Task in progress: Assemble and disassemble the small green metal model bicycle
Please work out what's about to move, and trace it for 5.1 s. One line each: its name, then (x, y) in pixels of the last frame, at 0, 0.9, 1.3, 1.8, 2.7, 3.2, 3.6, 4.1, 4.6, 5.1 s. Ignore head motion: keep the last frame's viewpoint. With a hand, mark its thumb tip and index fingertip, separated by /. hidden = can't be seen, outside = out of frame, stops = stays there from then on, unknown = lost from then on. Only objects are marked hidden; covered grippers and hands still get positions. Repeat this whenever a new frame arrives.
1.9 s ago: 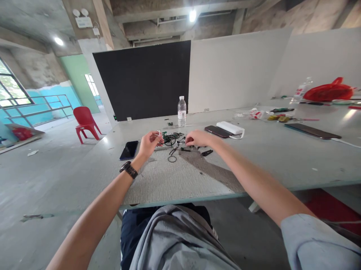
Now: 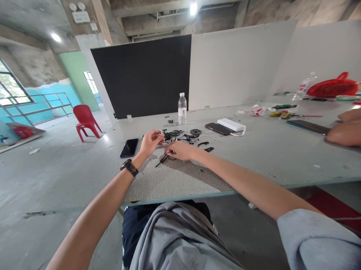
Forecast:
small silver metal bicycle part: (162, 133) (165, 136) (166, 137) (166, 137) (168, 140) (167, 138) (166, 138) (163, 136) (165, 136) (166, 137)
left hand: (165, 134)/(162, 134) (168, 137)/(164, 137) (169, 138)/(165, 138) (168, 138)/(165, 138) (169, 142)/(167, 142) (166, 140)/(167, 140) (165, 139)/(167, 139) (164, 138)/(164, 139) (165, 136)/(165, 137) (168, 138)/(165, 138)
right hand: (169, 153)/(164, 156) (168, 156)/(173, 157) (168, 155)/(166, 156) (167, 156)/(166, 157) (166, 156)/(165, 157) (164, 154)/(165, 154) (164, 156)/(165, 154) (169, 149)/(170, 150) (165, 140)/(167, 144) (167, 140)/(167, 142)

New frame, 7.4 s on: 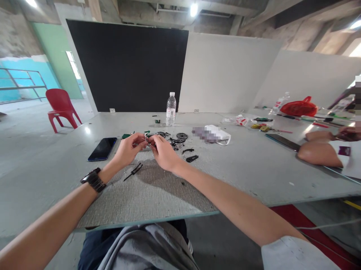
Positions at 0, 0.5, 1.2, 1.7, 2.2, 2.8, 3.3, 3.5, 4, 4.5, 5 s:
small silver metal bicycle part: (147, 140) (147, 140) (148, 142) (149, 141) (150, 144) (152, 145) stops
left hand: (147, 142)/(147, 141) (147, 143)/(146, 142) (149, 144)/(146, 143) (148, 143)/(147, 142) (149, 144)/(151, 143) (152, 147)/(153, 143) (153, 149)/(152, 146) stops
right hand: (152, 145)/(146, 144) (153, 147)/(148, 145) (153, 147)/(147, 145) (159, 142)/(153, 142) (163, 144)/(156, 145) (165, 139)/(163, 144) (177, 138)/(172, 142) (172, 144)/(168, 148) (196, 134)/(194, 134) (206, 126)/(208, 129) (204, 144)/(209, 138)

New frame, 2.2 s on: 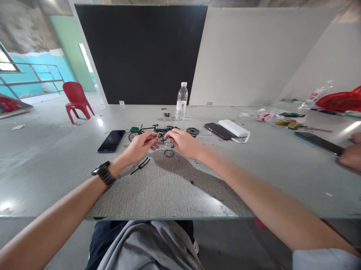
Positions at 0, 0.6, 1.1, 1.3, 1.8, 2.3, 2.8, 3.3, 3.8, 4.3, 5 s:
left hand: (158, 139)/(160, 138) (160, 143)/(161, 138) (162, 144)/(160, 142) (162, 144)/(160, 142) (161, 145)/(159, 143) stops
right hand: (172, 139)/(165, 140) (175, 135)/(172, 139) (187, 134)/(182, 137) (182, 140)/(178, 144) (209, 129)/(207, 130) (221, 121)/(223, 124) (218, 141)/(224, 135) (214, 139)/(222, 140) (213, 138)/(219, 137) (215, 142)/(218, 138) (215, 135)/(224, 134)

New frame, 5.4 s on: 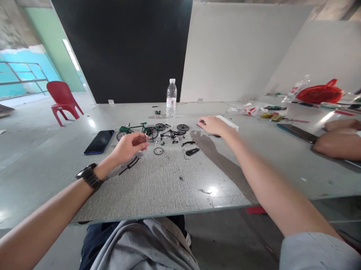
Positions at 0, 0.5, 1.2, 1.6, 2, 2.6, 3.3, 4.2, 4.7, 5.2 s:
right hand: (198, 124)/(198, 125) (187, 127)/(183, 130) (189, 129)/(185, 132) (174, 135)/(170, 137) (167, 137)/(162, 140) (155, 147)/(150, 148) (157, 146)/(153, 147) (154, 146)/(149, 147) stops

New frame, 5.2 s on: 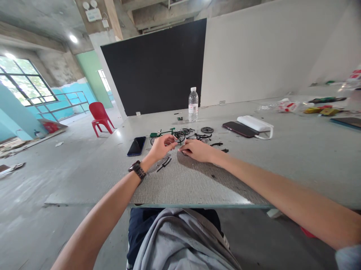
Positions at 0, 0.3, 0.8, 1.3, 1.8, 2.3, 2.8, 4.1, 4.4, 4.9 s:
small silver metal bicycle part: (176, 140) (176, 140) (175, 141) (177, 143) (178, 144) (178, 145) stops
left hand: (178, 144)/(176, 142) (178, 144)/(176, 142) (179, 143)/(176, 140) (182, 146)/(177, 143) (183, 148)/(177, 145) (181, 148)/(175, 146) stops
right hand: (184, 150)/(178, 153) (185, 150)/(179, 152) (182, 145)/(180, 147) (181, 143)/(179, 143) (180, 146)/(178, 146) (184, 144)/(180, 146) (184, 143)/(180, 145) (185, 145)/(182, 148) stops

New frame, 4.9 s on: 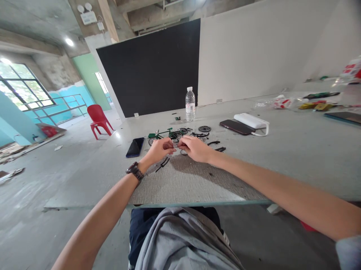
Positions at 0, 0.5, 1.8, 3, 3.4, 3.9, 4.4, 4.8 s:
small silver metal bicycle part: (175, 147) (177, 145) (174, 142) (178, 144) (177, 145) (178, 144) (174, 140) (173, 140)
small black bicycle frame piece: (201, 135) (201, 135) (200, 136) (188, 140) (189, 141) (190, 140) (195, 140) (194, 139)
left hand: (177, 150)/(173, 149) (176, 148)/(175, 149) (176, 147)/(176, 145) (177, 147)/(179, 148) (174, 148)/(179, 150) (180, 147)/(180, 148) (175, 140)/(175, 141) (174, 140)/(175, 140)
right hand: (182, 146)/(181, 150) (176, 147)/(182, 152) (205, 140)/(207, 141) (181, 142)/(179, 143) (181, 144)/(174, 142) (180, 142)/(177, 142) (190, 143)/(187, 146) (193, 139)/(187, 140)

